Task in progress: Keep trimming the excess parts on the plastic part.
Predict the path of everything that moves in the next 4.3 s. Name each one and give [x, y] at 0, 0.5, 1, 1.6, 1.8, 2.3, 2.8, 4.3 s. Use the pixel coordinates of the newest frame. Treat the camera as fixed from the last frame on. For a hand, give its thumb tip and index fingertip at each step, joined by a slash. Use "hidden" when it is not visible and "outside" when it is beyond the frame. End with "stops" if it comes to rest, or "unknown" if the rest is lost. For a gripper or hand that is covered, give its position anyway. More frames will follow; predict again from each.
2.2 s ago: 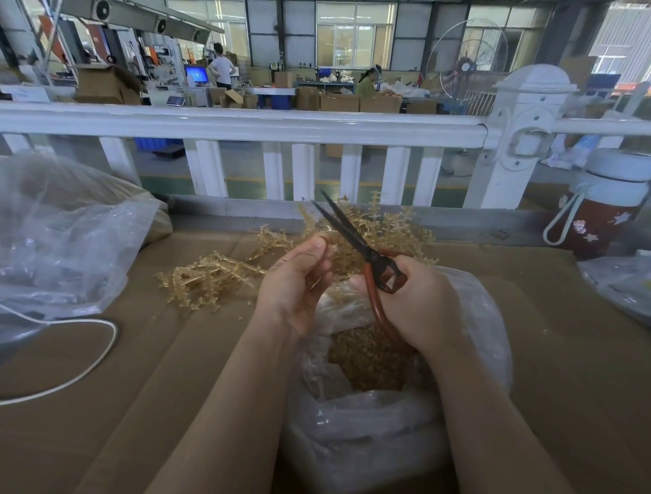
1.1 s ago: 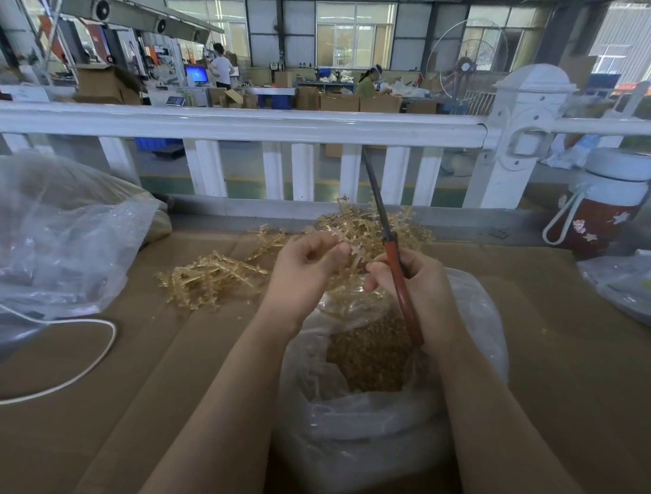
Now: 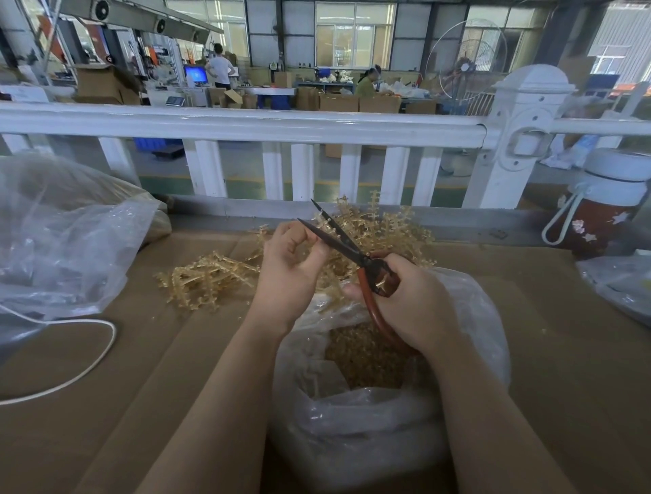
amber branched plastic sprue: [330, 253] [330, 256] [333, 255] [323, 261] [323, 261] [324, 261] [327, 263] [328, 267]
right hand: [340, 285]/[361, 270] [340, 286]/[365, 284] [342, 284]/[370, 284] [345, 286]/[367, 276] [345, 287]/[369, 277] [342, 287]/[363, 276] [344, 285]/[368, 277] [343, 287]/[369, 283]

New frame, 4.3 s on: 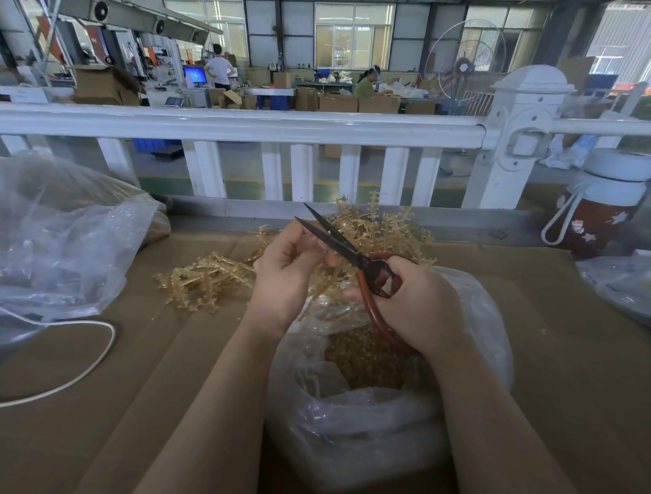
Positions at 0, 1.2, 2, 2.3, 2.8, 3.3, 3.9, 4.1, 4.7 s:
red-handled scissors: [365, 265] [365, 263] [383, 249] [409, 237] [401, 241] [391, 244] [379, 246] [369, 262] [365, 266]
amber branched plastic sprue: [328, 268] [327, 270] [346, 262] [361, 266] [348, 258] [345, 249] [327, 241] [315, 232] [314, 229]
left hand: [319, 243]/[332, 240] [323, 244]/[332, 239] [346, 245]/[338, 235] [362, 282]/[355, 269] [351, 264]/[350, 265] [361, 259]/[362, 266] [341, 250]/[351, 264] [324, 243]/[334, 257] [324, 250]/[339, 253]
right hand: [343, 288]/[368, 283] [345, 287]/[369, 282] [359, 272]/[364, 273] [375, 260]/[377, 261] [374, 254]/[373, 266] [365, 265]/[366, 275] [351, 274]/[368, 269] [342, 289]/[366, 275] [340, 292]/[365, 275]

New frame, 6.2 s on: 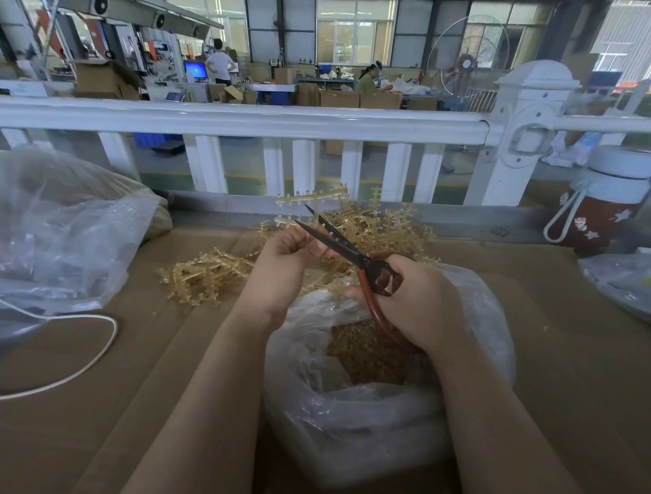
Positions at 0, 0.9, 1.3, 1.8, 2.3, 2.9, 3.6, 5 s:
red-handled scissors: [366, 263] [365, 264] [365, 263] [365, 264] [364, 267] [366, 266] [386, 246] [371, 258]
amber branched plastic sprue: [316, 224] [319, 230] [320, 233] [323, 247] [322, 246] [311, 240] [348, 271] [329, 258]
left hand: [325, 243]/[334, 247] [325, 247]/[335, 248] [324, 249]/[334, 252] [332, 260]/[336, 261] [329, 252]/[332, 263] [310, 240]/[317, 250] [349, 258]/[360, 286] [328, 246]/[337, 251]
right hand: [348, 285]/[362, 266] [344, 287]/[363, 275] [345, 285]/[365, 270] [344, 289]/[362, 274] [341, 291]/[363, 282] [345, 289]/[365, 279] [361, 264]/[380, 269] [348, 281]/[375, 270]

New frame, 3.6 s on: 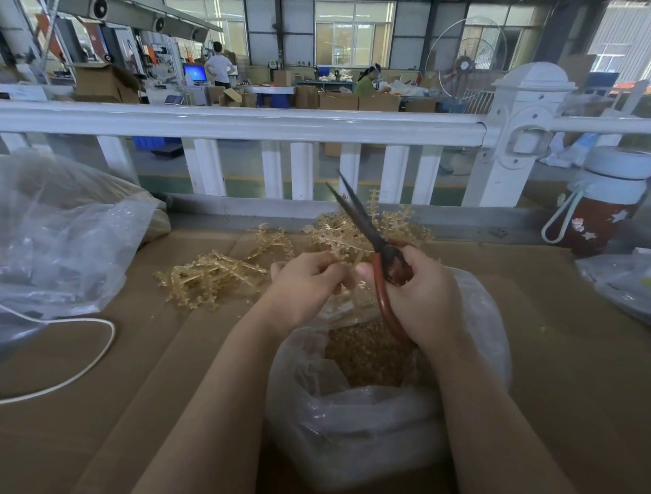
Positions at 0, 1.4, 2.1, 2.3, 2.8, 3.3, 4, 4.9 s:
red-handled scissors: [382, 249] [368, 260] stops
amber branched plastic sprue: [345, 273] [326, 260] [328, 266] stops
left hand: [346, 261]/[357, 289] [325, 248]/[334, 253] [332, 245]/[336, 252] [330, 244]/[336, 254] [326, 248]/[332, 247] [330, 248]/[336, 241] [335, 250]/[343, 245] [321, 249]/[337, 245]
right hand: [358, 267]/[377, 271] [345, 283]/[373, 272] [343, 283]/[371, 277] [343, 283]/[372, 277] [341, 284]/[368, 276] [346, 284]/[367, 275] stops

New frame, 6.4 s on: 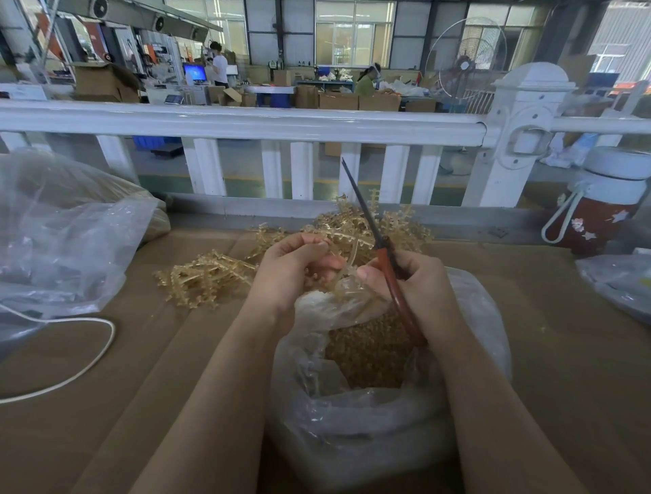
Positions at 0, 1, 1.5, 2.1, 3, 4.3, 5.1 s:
red-handled scissors: [382, 247] [398, 237] [388, 240] [374, 249] [364, 264] stops
amber branched plastic sprue: [347, 268] [365, 265] [339, 231] [311, 224] [302, 216] [327, 226] [326, 227]
left hand: [325, 248]/[331, 250] [355, 257]/[367, 264] [328, 239]/[338, 243] [321, 244]/[323, 234] [320, 248]/[325, 240] [324, 251]/[338, 249] [324, 256]/[336, 253]
right hand: [353, 270]/[365, 273] [368, 249]/[371, 263] [361, 254]/[372, 270] [350, 273]/[366, 273] [345, 280]/[370, 276] [348, 280]/[374, 278] [344, 283]/[365, 273]

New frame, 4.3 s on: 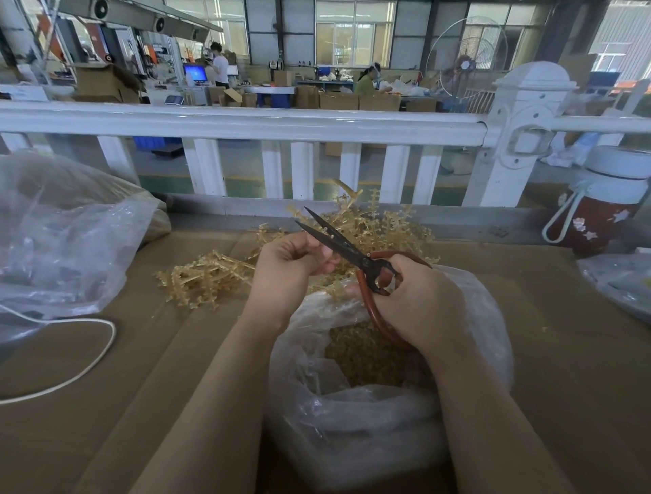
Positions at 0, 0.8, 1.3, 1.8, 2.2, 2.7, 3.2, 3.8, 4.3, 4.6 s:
red-handled scissors: [366, 264] [364, 265] [364, 264] [364, 264] [364, 263] [365, 262] [376, 249] [372, 252] [368, 256] [364, 261]
amber branched plastic sprue: [328, 226] [327, 228] [326, 228] [325, 228] [326, 248] [332, 250] [353, 266] [355, 271] [343, 245] [339, 252]
left hand: [324, 251]/[338, 249] [324, 257]/[337, 253] [326, 256]/[339, 256] [328, 258]/[330, 255] [321, 243]/[330, 248] [328, 248]/[332, 245] [357, 267]/[356, 265] [359, 261]/[358, 265] [337, 252]/[337, 248] [327, 250]/[330, 246]
right hand: [349, 280]/[375, 278] [345, 284]/[366, 273] [343, 285]/[369, 279] [343, 284]/[369, 279] [344, 285]/[369, 283] [345, 282]/[375, 293] [356, 267]/[364, 276] [355, 277]/[363, 275] [343, 280]/[369, 280] [341, 287]/[374, 280]

